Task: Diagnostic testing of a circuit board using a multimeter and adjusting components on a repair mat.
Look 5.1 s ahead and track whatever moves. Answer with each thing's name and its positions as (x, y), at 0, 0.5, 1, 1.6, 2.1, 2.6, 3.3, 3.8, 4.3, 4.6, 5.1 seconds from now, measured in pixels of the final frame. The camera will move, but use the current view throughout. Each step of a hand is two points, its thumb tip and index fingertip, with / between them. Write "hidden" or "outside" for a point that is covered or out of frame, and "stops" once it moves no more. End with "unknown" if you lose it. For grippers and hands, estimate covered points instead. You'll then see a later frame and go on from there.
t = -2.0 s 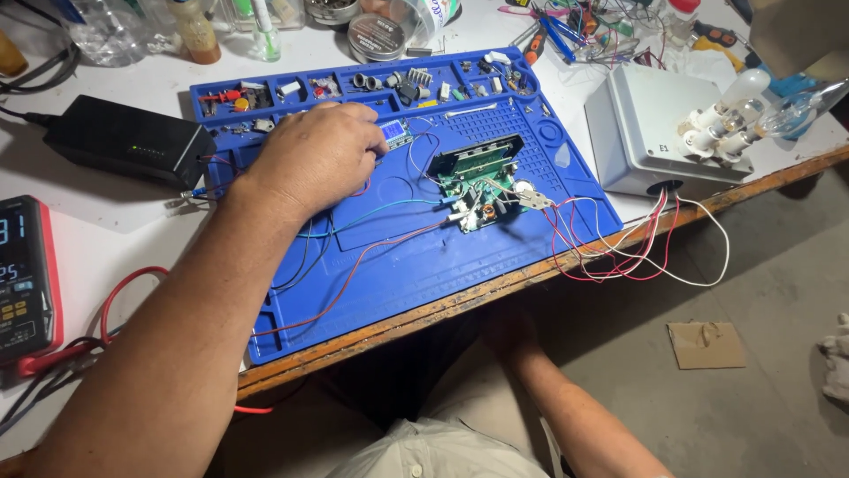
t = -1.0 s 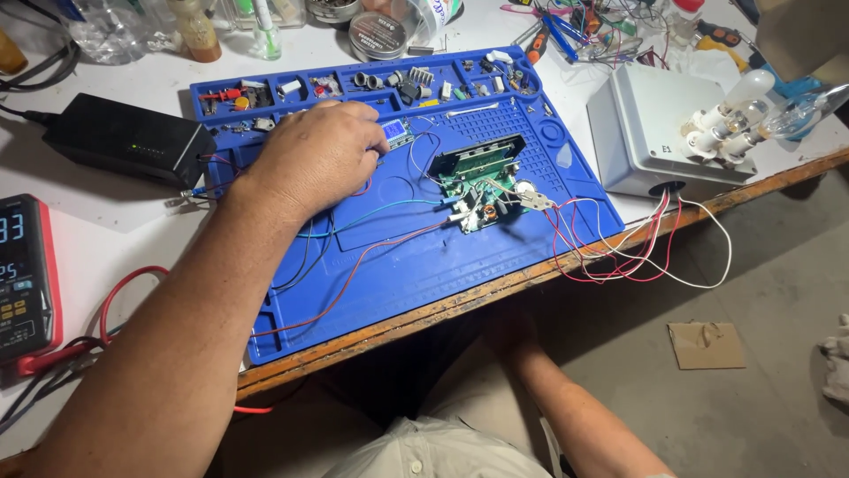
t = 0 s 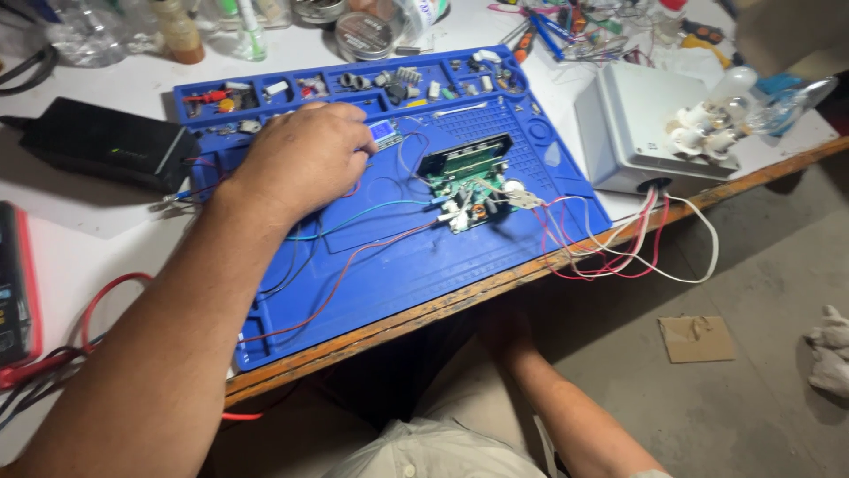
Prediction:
right hand: (481, 312)/(487, 306) (472, 315)/(479, 296) (472, 311)/(477, 292) (473, 309)/(477, 291) (473, 307)/(474, 290) (473, 307)/(475, 291) (475, 309)/(477, 300) (474, 310)/(479, 303) (478, 317)/(486, 314) (479, 317)/(487, 314) (483, 312)/(488, 299)

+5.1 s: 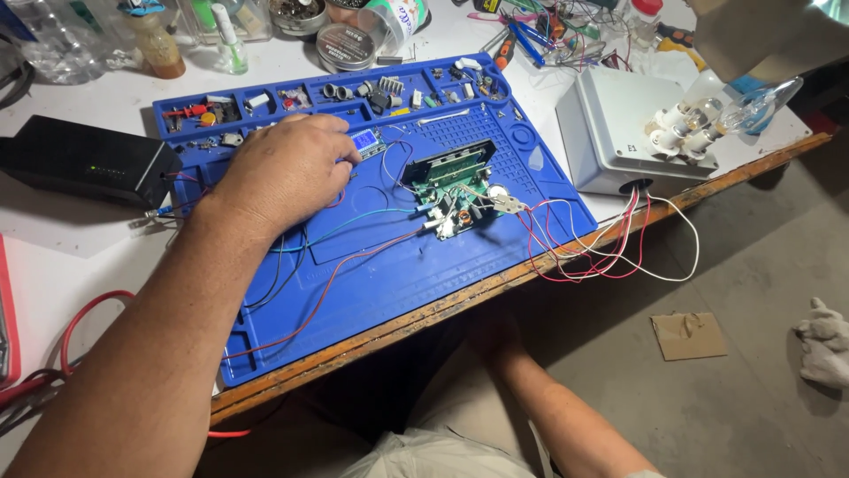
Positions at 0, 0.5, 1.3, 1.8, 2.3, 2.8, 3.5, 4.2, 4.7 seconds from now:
right hand: (472, 316)/(478, 303) (467, 323)/(475, 323) stops

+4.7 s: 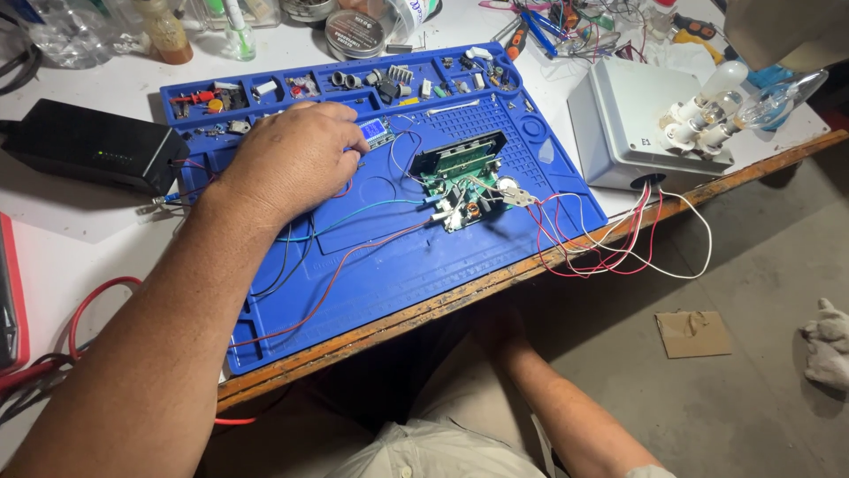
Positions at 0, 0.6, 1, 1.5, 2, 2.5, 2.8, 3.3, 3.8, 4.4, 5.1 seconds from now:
right hand: (473, 322)/(482, 313) (472, 315)/(480, 310) (472, 312)/(480, 309) (467, 312)/(477, 304) (469, 314)/(478, 306) (471, 313)/(480, 308) (469, 311)/(479, 306) (468, 312)/(478, 306) (466, 308)/(476, 300) (438, 312)/(445, 305) (452, 322)/(455, 313)

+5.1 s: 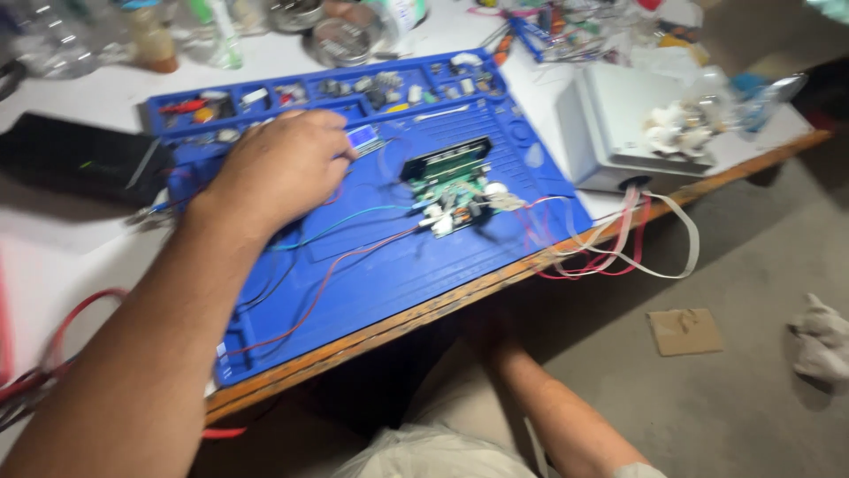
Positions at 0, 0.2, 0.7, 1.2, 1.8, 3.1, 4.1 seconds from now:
left hand: (342, 160)/(350, 161) (333, 162)/(348, 161) (333, 160)/(347, 151) (332, 131)/(350, 105) (81, 255)/(41, 244) (386, 452)/(386, 446) (374, 430)/(362, 433)
right hand: (444, 327)/(446, 318) (477, 312)/(479, 303) (467, 294)/(468, 284) (464, 301)/(463, 289) (477, 324)/(485, 311) (468, 357)/(469, 340) (482, 352)/(479, 334)

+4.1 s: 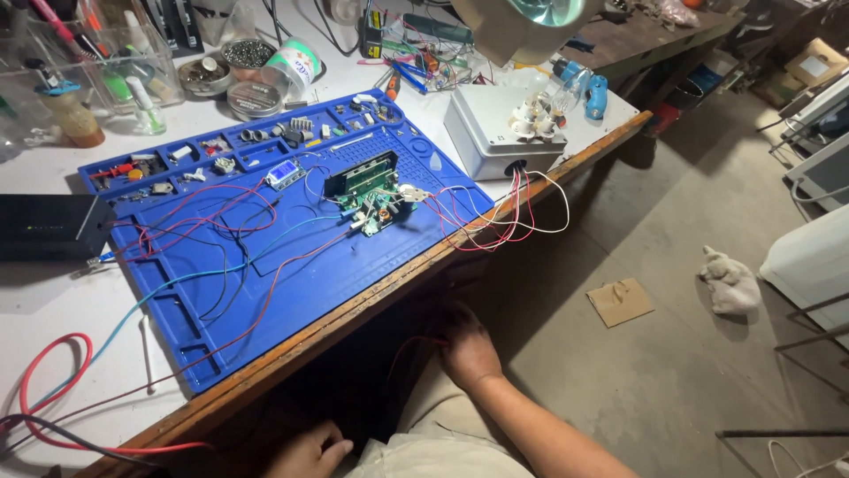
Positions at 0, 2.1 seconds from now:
right hand: (437, 339)/(430, 325) (424, 321)/(439, 316)

